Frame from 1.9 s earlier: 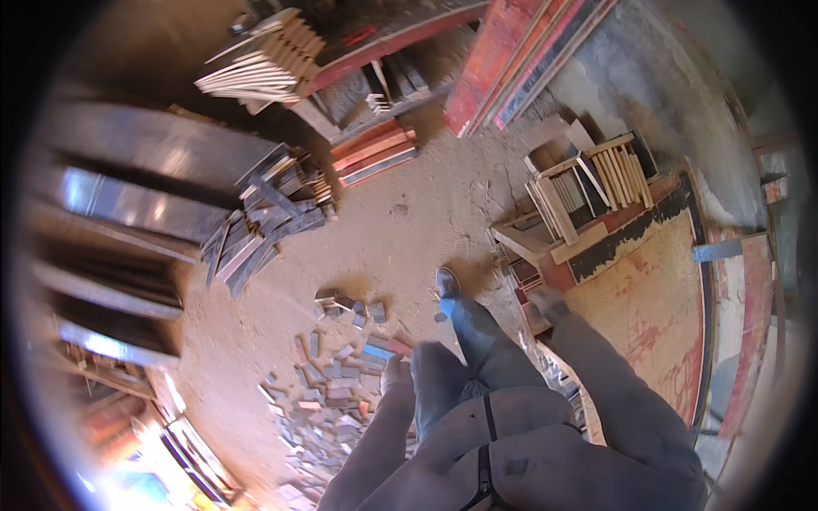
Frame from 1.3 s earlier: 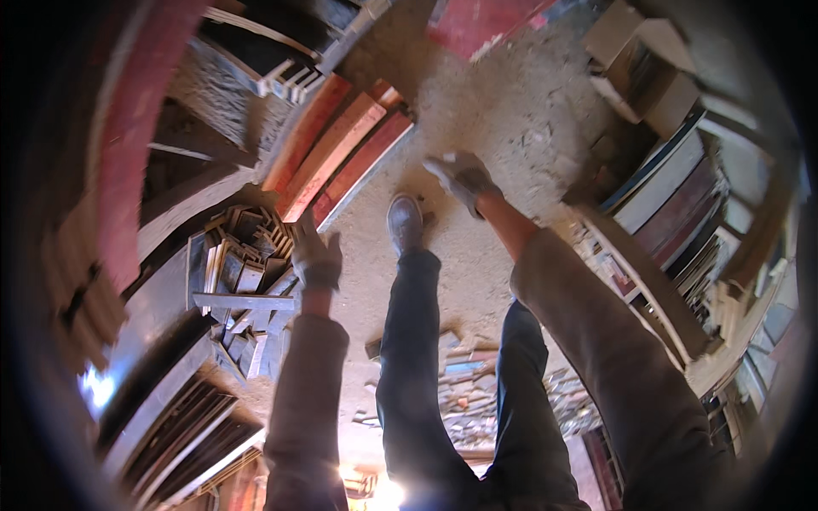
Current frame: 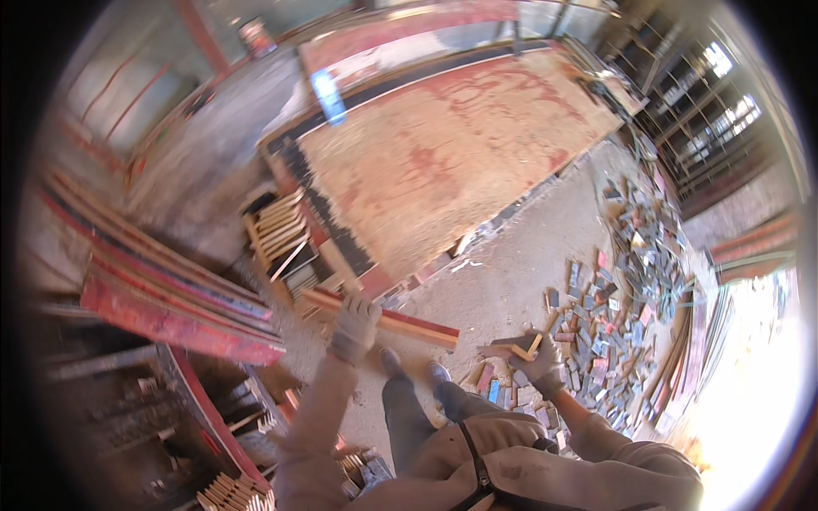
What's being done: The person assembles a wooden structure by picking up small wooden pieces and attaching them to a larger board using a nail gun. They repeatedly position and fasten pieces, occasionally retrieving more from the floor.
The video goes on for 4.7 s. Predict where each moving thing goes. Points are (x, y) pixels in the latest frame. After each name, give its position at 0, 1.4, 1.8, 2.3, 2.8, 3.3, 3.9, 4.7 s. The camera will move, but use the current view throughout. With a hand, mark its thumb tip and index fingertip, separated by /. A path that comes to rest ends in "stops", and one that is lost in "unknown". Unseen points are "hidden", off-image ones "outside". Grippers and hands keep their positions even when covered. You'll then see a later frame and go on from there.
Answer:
short red wooden strip: (387, 321) (426, 176) stops
short red wooden strip: (514, 347) (655, 133) (641, 83) (614, 84) (626, 96) (623, 95) (622, 95) hidden
long dark printed plywood board: hidden (594, 11) (594, 11) (603, 35) (602, 60) (600, 60) (597, 59) (593, 61)
left hand: (371, 321)/(373, 307) (651, 128)/(654, 121) (597, 23)/(580, 15) (614, 60)/(606, 53) (624, 97)/(616, 88) (622, 98)/(615, 87) (622, 98)/(616, 88) (628, 102)/(624, 90)
right hand: (510, 358)/(529, 335) (667, 135)/(653, 134) (641, 85)/(640, 73) (619, 92)/(610, 76) (626, 100)/(618, 84) (623, 99)/(615, 81) (622, 99)/(614, 81) (592, 105)/(594, 100)

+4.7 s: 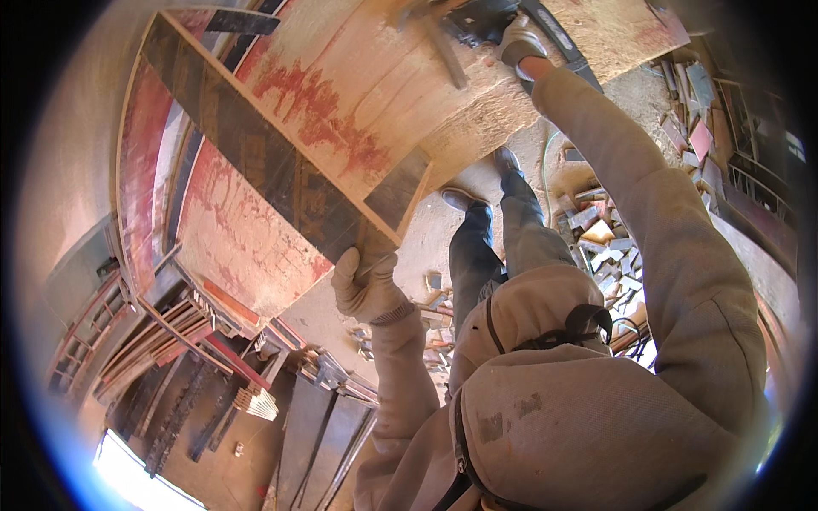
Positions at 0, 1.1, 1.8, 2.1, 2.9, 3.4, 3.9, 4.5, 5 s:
pneumatic nail gun: (498, 23) (498, 309) (523, 301) (523, 327) (510, 300) outside (648, 52) (616, 62) (619, 62)
long dark printed plywood board: (262, 151) (303, 124) (318, 132) (324, 129) (324, 117) (273, 138) (217, 127) stops
left hand: (392, 256)/(352, 254) (414, 223)/(384, 217) (417, 229)/(385, 225) (414, 226)/(385, 222) (418, 225)/(385, 221) (391, 249)/(337, 256) (631, 152)/(619, 154) (664, 147)/(649, 149) (676, 154)/(657, 153)
right hand: (496, 42)/(514, 22) (499, 378)/(508, 380) (508, 368)/(513, 379) (502, 393)/(509, 402) (497, 388)/(507, 399) (564, 66)/(659, 101) (646, 52)/(656, 63) (619, 43)/(618, 53) (664, 4)/(663, 9)

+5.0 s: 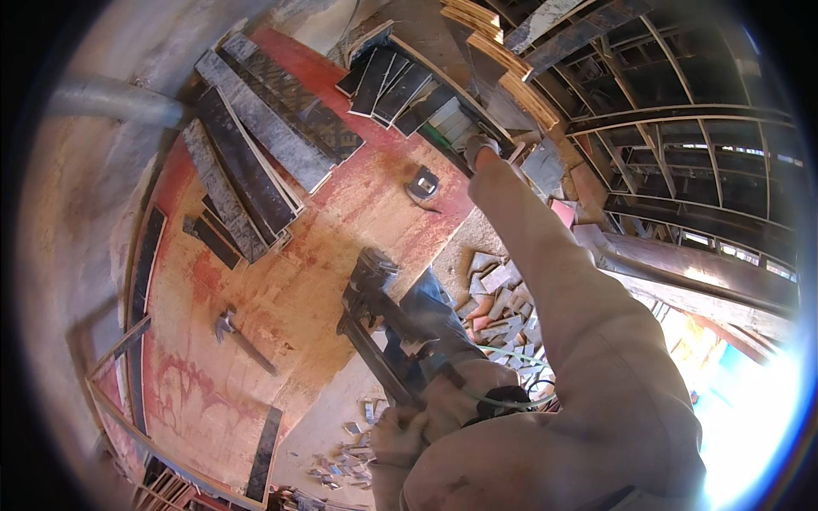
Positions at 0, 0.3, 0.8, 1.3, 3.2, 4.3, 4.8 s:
pneumatic nail gun: (381, 310) (382, 309) (367, 324) (367, 324) (369, 328) outside outside
long dark printed plywood board: (153, 447) (153, 447) (153, 447) (153, 447) (153, 447) (153, 447) (217, 457)
strip of nails: hidden (401, 235) (386, 343) (396, 343) hidden hidden hidden
left hand: (420, 415)/(407, 413) (352, 340)/(352, 324) (284, 362)/(295, 362) (330, 372)/(343, 359) (402, 370)/(384, 359) (248, 509)/(243, 498) (244, 487)/(247, 480)
right hand: (462, 136)/(463, 140) (406, 248)/(400, 247) (382, 352)/(389, 340) (396, 348)/(405, 334) (372, 284)/(380, 295) outside outside

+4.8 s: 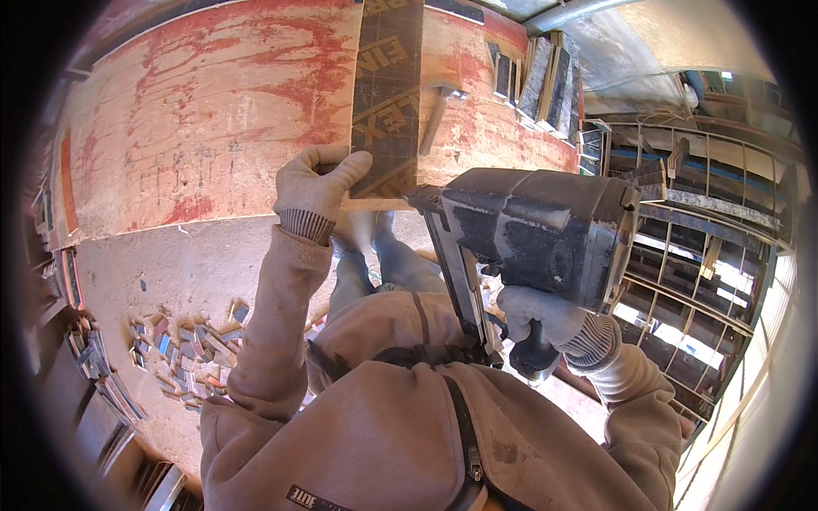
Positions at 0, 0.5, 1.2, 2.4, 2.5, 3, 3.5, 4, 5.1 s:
pneumatic nail gun: (527, 245) (521, 244) (561, 172) (509, 87) (497, 83) (497, 80) (516, 56) outside outside
long dark printed plywood board: (386, 96) (392, 97) (390, 86) (345, 93) (342, 93) (349, 88) (359, 68) (379, 40) (396, 34)
left hand: (366, 153)/(351, 157) (368, 155)/(356, 157) (316, 181)/(328, 182) (327, 186)/(334, 153) (327, 186)/(335, 153) (332, 185)/(338, 152) (337, 184)/(342, 155) (291, 43)/(299, 52) outside
right hand: (497, 306)/(501, 314) (496, 306)/(505, 324) (556, 232)/(568, 246) (538, 119)/(550, 127) (533, 117)/(548, 126) (539, 122)/(558, 127) (556, 106)/(579, 109) outside/(557, 6) outside

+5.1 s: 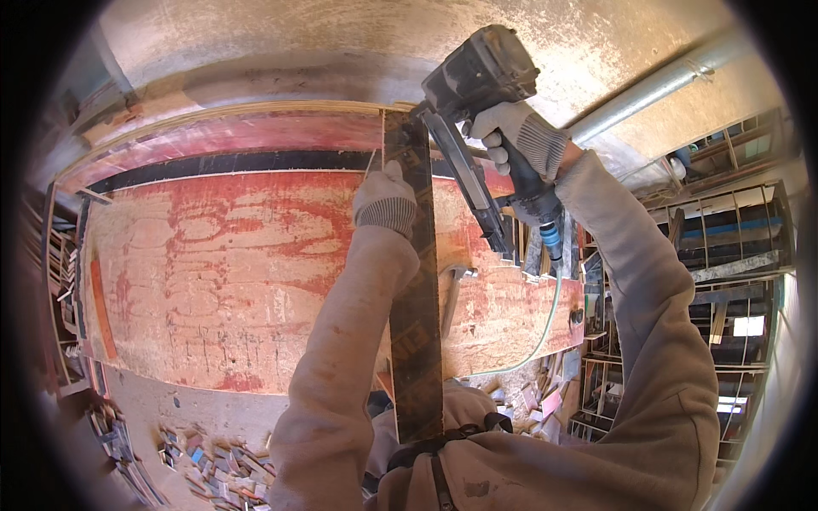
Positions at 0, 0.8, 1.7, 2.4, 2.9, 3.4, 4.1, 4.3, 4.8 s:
pneumatic nail gun: (483, 109) (491, 131) (494, 385) (185, 347) (150, 316) (114, 333) stops
short red wooden strip: (102, 307) (102, 307) (102, 307) (102, 307) (91, 288) (68, 375) (63, 375) (63, 371) (58, 363)
long dark printed plywood board: (47, 262) (47, 262) (47, 262) (47, 262) (47, 262) (47, 262) (60, 296) (63, 299) (64, 304)
left hand: (393, 161)/(385, 185) (390, 161)/(385, 183) (309, 327)/(313, 324) (137, 368)/(119, 369) (126, 356)/(126, 347) (76, 395)/(80, 374) (79, 384)/(67, 351) (78, 376)/(66, 343) (73, 375)/(63, 342)
right hand: (476, 125)/(479, 132) (491, 162)/(492, 166) (451, 347)/(454, 353) (222, 351)/(229, 338) (175, 328)/(182, 308) (94, 376)/(99, 383) (67, 362)/(74, 360) stops

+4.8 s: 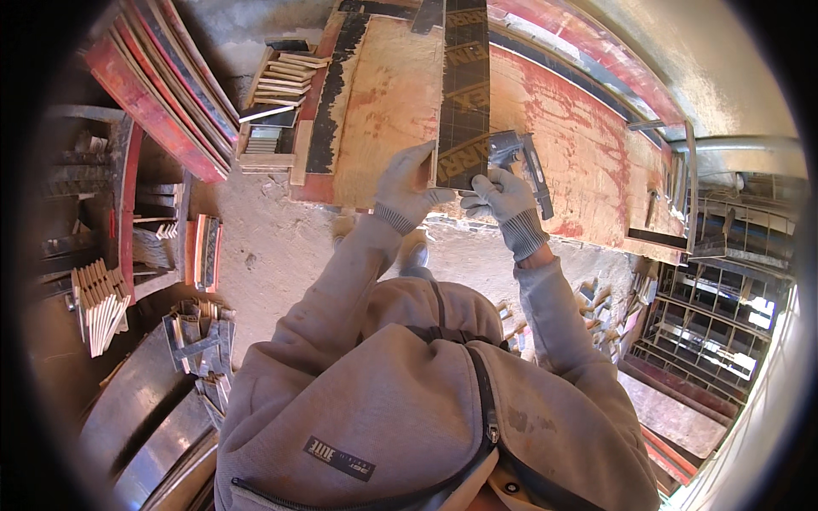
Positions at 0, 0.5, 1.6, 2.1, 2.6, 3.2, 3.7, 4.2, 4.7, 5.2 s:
pneumatic nail gun: (518, 158) (518, 158) (515, 157) (526, 172) (563, 233) (539, 221) (538, 217) (527, 209) (526, 215) (553, 216)
long dark printed plywood board: (465, 96) (466, 99) (450, 93) (461, 108) (464, 117) (466, 115) (468, 116) (469, 118) (470, 118) (475, 111)
left hand: (457, 196)/(434, 143) (460, 203)/(439, 143) (431, 205)/(432, 162) (449, 209)/(448, 165) (450, 205)/(454, 164) (449, 204)/(455, 163) (450, 206)/(456, 163) (436, 201)/(454, 166) (442, 202)/(457, 167) (447, 201)/(439, 148)
right hand: (475, 176)/(471, 181) (478, 177)/(475, 182) (497, 176)/(519, 171) (510, 188)/(514, 190) (540, 293)/(542, 299) (513, 284)/(514, 292) (518, 284)/(518, 293) (504, 274)/(512, 288) (509, 283)/(504, 283) (543, 278)/(545, 262)

